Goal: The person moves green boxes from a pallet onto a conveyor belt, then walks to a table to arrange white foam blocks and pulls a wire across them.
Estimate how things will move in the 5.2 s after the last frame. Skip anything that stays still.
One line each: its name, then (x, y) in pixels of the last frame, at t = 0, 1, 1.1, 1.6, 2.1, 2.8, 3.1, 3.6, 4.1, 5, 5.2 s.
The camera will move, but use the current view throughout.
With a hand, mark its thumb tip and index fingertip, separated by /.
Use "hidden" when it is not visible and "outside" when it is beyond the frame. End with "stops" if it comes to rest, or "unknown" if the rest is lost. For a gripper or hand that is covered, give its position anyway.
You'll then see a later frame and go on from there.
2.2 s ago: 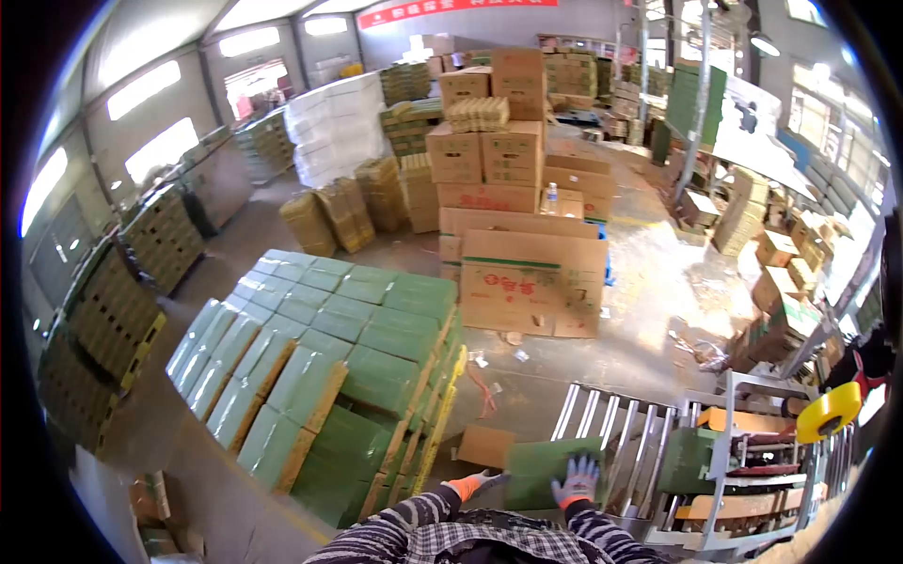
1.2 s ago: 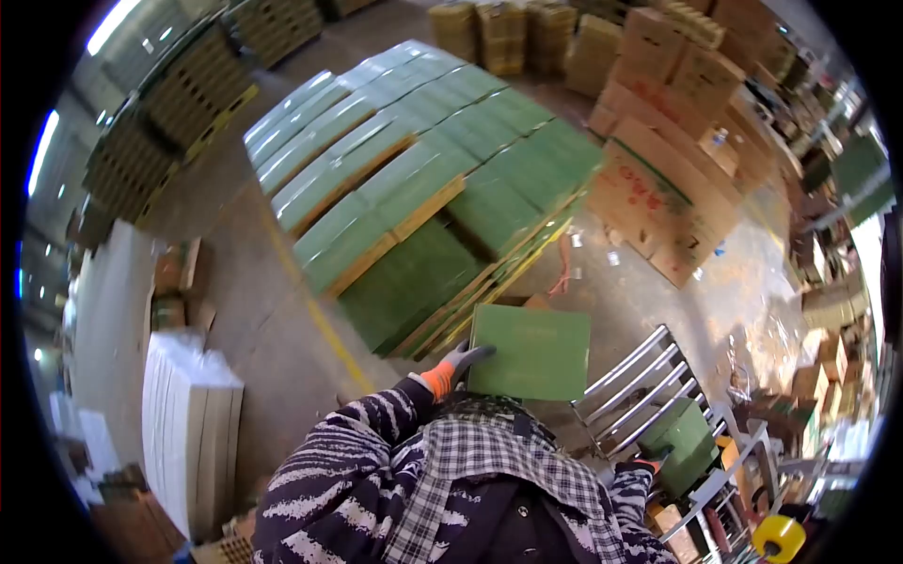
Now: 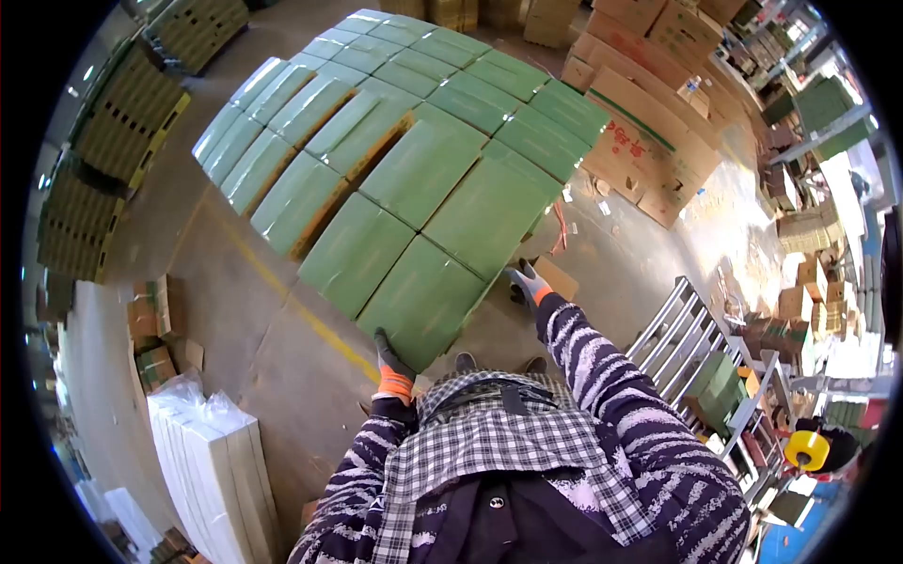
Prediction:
green box: (420, 300) hidden hidden hidden hidden (419, 328) stops
green box: (714, 391) (714, 391) (714, 391) (714, 391) (694, 379) (701, 249) (678, 152) (513, 3) outside (337, 29) (337, 29)
green box: hidden hidden hidden (713, 419) (711, 410) (722, 339) (695, 265) (450, 59) (300, 46) (290, 65) (290, 65)
left hand: (378, 331)/(401, 318) (649, 189)/(645, 164) (679, 191)/(678, 173) (761, 263)/(755, 268) (715, 362)/(710, 374) (737, 311)/(722, 320) (728, 226)/(706, 226) (518, 16)/(502, 37) outside/(329, 16) (501, 86)/(494, 103) (648, 252)/(666, 277)
right hand: (512, 269)/(514, 262) (671, 376)/(661, 369) (670, 377)/(661, 370) (658, 383)/(641, 386) (680, 368)/(652, 377) (703, 224)/(661, 214) (684, 118)/(643, 103) outside outside (385, 17)/(378, 12) (500, 52)/(476, 42)

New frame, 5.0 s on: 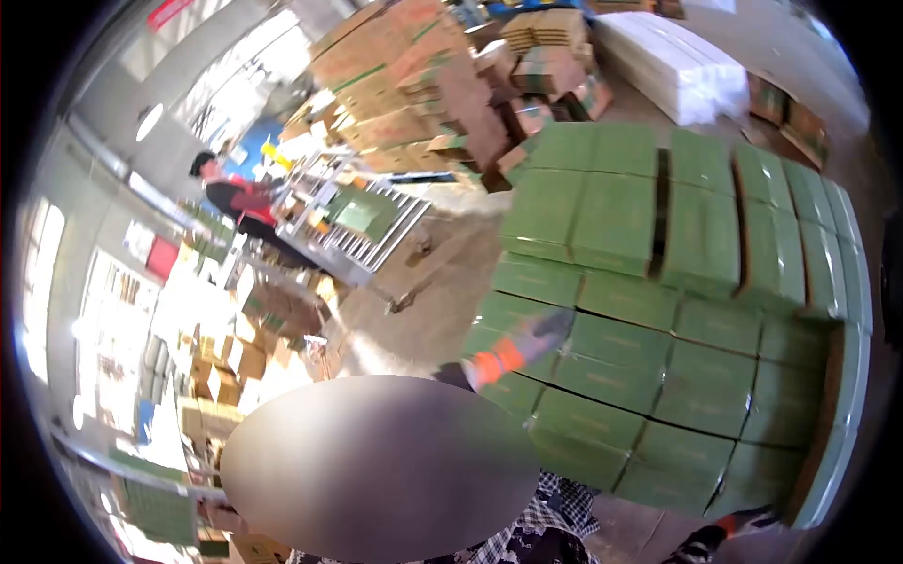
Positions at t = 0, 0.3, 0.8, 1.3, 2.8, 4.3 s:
green box: (368, 214) (368, 214) (359, 221) (378, 237) (779, 499) hidden
green box: hidden (336, 205) (336, 205) (346, 208) (821, 389) hidden
left hand: (562, 338)/(566, 314) (404, 236)/(390, 223) (376, 251)/(370, 234) (351, 221)/(358, 222) (798, 419)/(792, 398) (369, 242)/(361, 226)
right hand: (775, 499)/(787, 506) (567, 342)/(604, 324) (426, 262)/(434, 250) (395, 252)/(417, 243) (751, 549)/(758, 543) (387, 250)/(406, 239)

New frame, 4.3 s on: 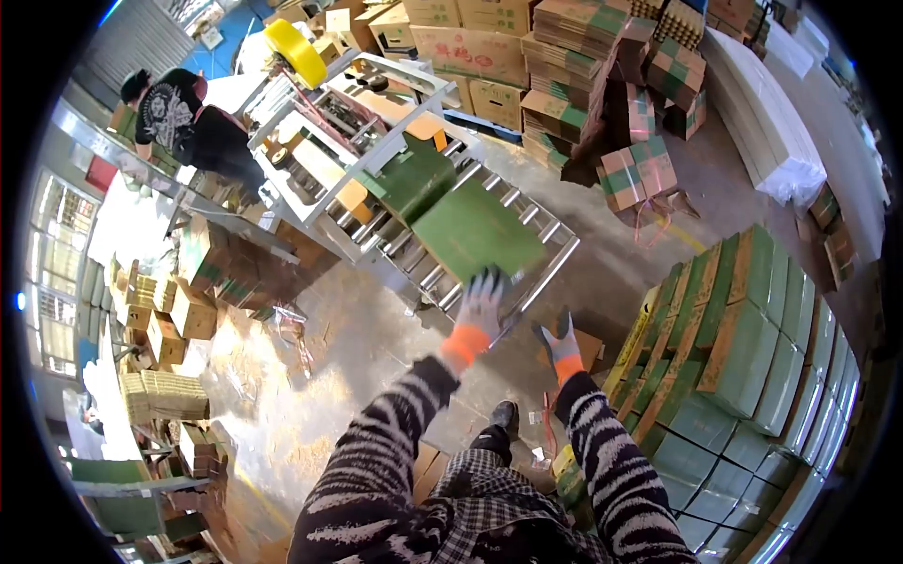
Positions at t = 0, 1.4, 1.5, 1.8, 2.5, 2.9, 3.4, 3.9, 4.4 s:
green box: (477, 237) (718, 559) outside (741, 551) stops
green box: (411, 178) (760, 482) (764, 488) (786, 499) (783, 490) stops
green box: hidden hidden hidden (450, 210) (450, 210) (450, 210) (461, 234) (542, 305) (739, 457)
left hand: (511, 311)/(496, 273) (728, 502)/(726, 484) (735, 506)/(732, 488) (769, 517)/(767, 500) (642, 495)/(647, 468) (494, 263)/(470, 223) (481, 307)/(471, 260) (463, 333)/(454, 298) (471, 347)/(462, 330)
right hand: (539, 329)/(562, 309) outside outside outside outside (703, 503)/(724, 501) (522, 347)/(558, 327) (567, 339)/(593, 332) (717, 490)/(768, 473)

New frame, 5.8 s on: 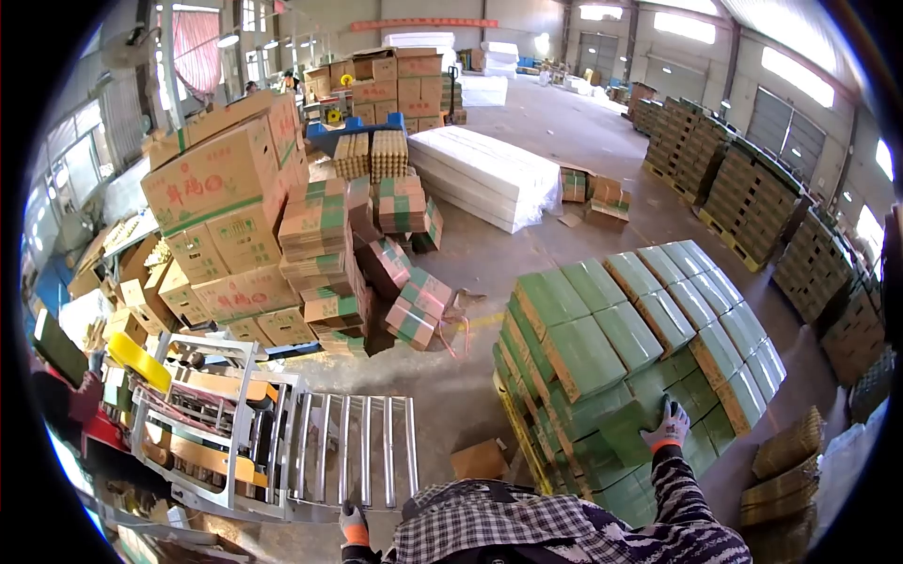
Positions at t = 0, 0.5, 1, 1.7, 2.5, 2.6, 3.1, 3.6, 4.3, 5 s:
green box: (635, 429) (632, 428) (634, 429) (640, 422) (700, 435) (706, 440) (721, 438) (718, 425) stops
green box: hidden hidden (272, 435) (300, 435) (634, 356) (662, 365) (699, 375) (693, 370) stops
left hand: (354, 503)/(350, 500) (347, 497)/(354, 503) (296, 482)/(291, 481) (297, 448)/(310, 447) (624, 374)/(623, 375) (652, 383)/(647, 385) (698, 386)/(687, 391) (669, 413)/(671, 399) (472, 464)/(458, 457) (304, 447)/(275, 434)
right hand: (643, 434)/(669, 401) (644, 433)/(668, 399) (648, 432)/(671, 397) (646, 433)/(671, 399) (725, 456)/(728, 450) (726, 466)/(726, 462) (736, 463)/(733, 462) (739, 447)/(727, 443) (732, 454)/(740, 457) (435, 427)/(448, 396)

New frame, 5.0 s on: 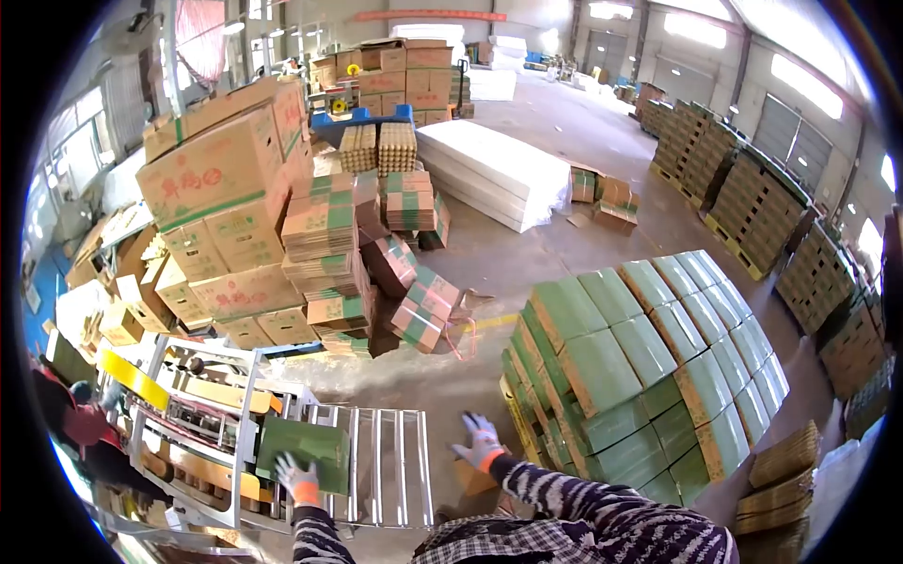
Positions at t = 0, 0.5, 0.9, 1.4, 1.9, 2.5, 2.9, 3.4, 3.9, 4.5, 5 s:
green box: (303, 454) (383, 475) (432, 467) (513, 459) (628, 474) (707, 485) (695, 468) stops
green box: hidden (274, 450) (303, 454) (352, 446) (545, 410) (683, 418) (673, 409) stops
green box: hidden hidden hidden hidden hidden (351, 466) (351, 466) (351, 466) (336, 455) (409, 473) (405, 478)
green box: hidden hidden hidden hidden hidden hidden hidden hidden (287, 451) (287, 451) (306, 453)
left hand: (312, 464)/(281, 450) (405, 505)/(375, 478) (284, 481)/(298, 473) (335, 468)/(347, 461) (513, 422)/(518, 416) (666, 420)/(658, 418) (653, 431)/(649, 439) (512, 480)/(504, 482) (330, 449)/(298, 436) (400, 497)/(368, 475) (285, 467)/(301, 464)
right hand: (453, 447)/(466, 415) (423, 477)/(430, 459) (465, 463)/(486, 435) (557, 463)/(574, 438) (656, 490)/(665, 475) (718, 509)/(710, 506) (712, 494)/(696, 491) (716, 492)/(715, 491) (575, 434)/(591, 403) (440, 468)/(452, 455) (440, 480)/(448, 461)

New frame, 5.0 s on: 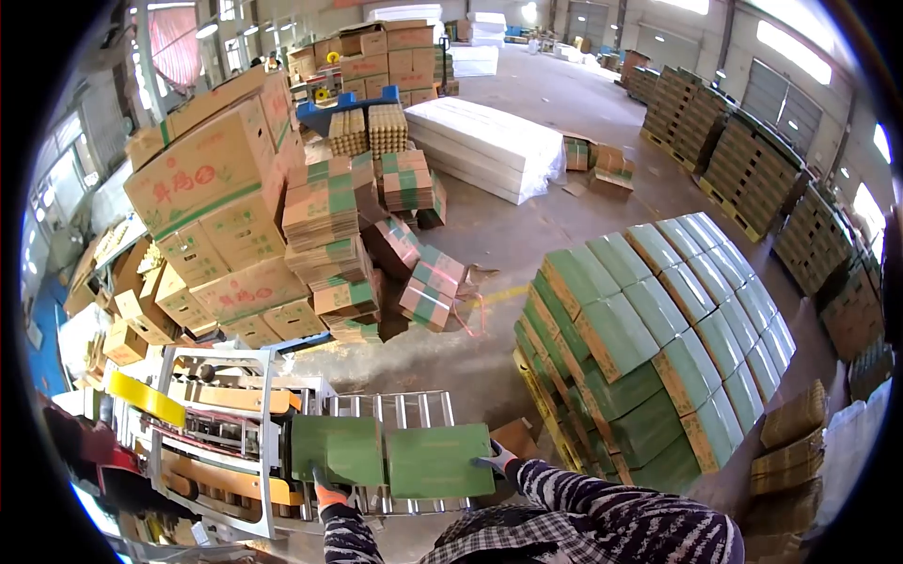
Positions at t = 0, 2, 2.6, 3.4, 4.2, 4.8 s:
green box: (439, 461) (685, 458) (685, 458) (685, 458) hidden hidden
green box: (337, 450) (653, 395) (653, 395) (653, 395) hidden hidden
green box: hidden (382, 463) (427, 463) (482, 475) (359, 363) (410, 401)
green box: hidden hidden (327, 453) (342, 453) (351, 539) (371, 526)
green box: hidden hidden hidden hidden (319, 451) (385, 461)
left hand: (312, 466)/(328, 460) (616, 431)/(608, 426) (471, 495)/(449, 467) (355, 469)/(363, 463) outside (376, 554)/(368, 550)
right hand: (473, 459)/(477, 439) (666, 521)/(677, 502) (535, 456)/(544, 429) (505, 475)/(519, 442) (385, 354)/(384, 328) (435, 379)/(429, 370)

